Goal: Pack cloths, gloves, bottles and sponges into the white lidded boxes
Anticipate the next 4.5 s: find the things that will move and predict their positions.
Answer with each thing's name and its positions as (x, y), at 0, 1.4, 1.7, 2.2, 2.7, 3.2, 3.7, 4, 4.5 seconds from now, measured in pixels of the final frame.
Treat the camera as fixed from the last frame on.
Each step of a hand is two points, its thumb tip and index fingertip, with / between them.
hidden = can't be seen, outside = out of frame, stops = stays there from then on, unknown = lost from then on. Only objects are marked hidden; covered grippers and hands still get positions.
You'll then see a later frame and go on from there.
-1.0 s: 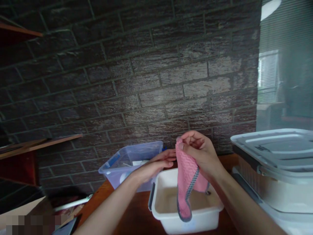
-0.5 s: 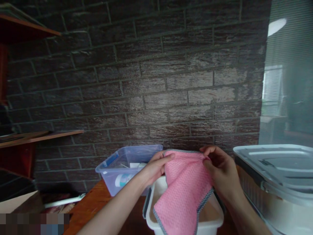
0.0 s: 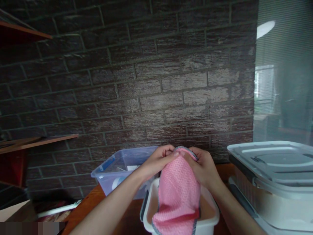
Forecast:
pink cloth with checkered trim: (179, 191) (173, 161) (172, 156) (168, 153) (169, 157) (179, 175) (183, 171) (179, 172) (175, 176)
left hand: (181, 156)/(180, 159) (145, 141)/(145, 138) (143, 136)/(142, 130) (142, 132)/(138, 125) (144, 135)/(140, 129) (155, 145)/(152, 139) (158, 168)/(155, 148) (150, 164)/(151, 153) (143, 169)/(143, 162)
right hand: (183, 152)/(184, 159) (203, 140)/(200, 146) (201, 137)/(202, 144) (197, 137)/(195, 144) (194, 135)/(194, 142) (201, 146)/(202, 149) (200, 154)/(199, 149) (204, 153)/(205, 150) (204, 169)/(203, 160)

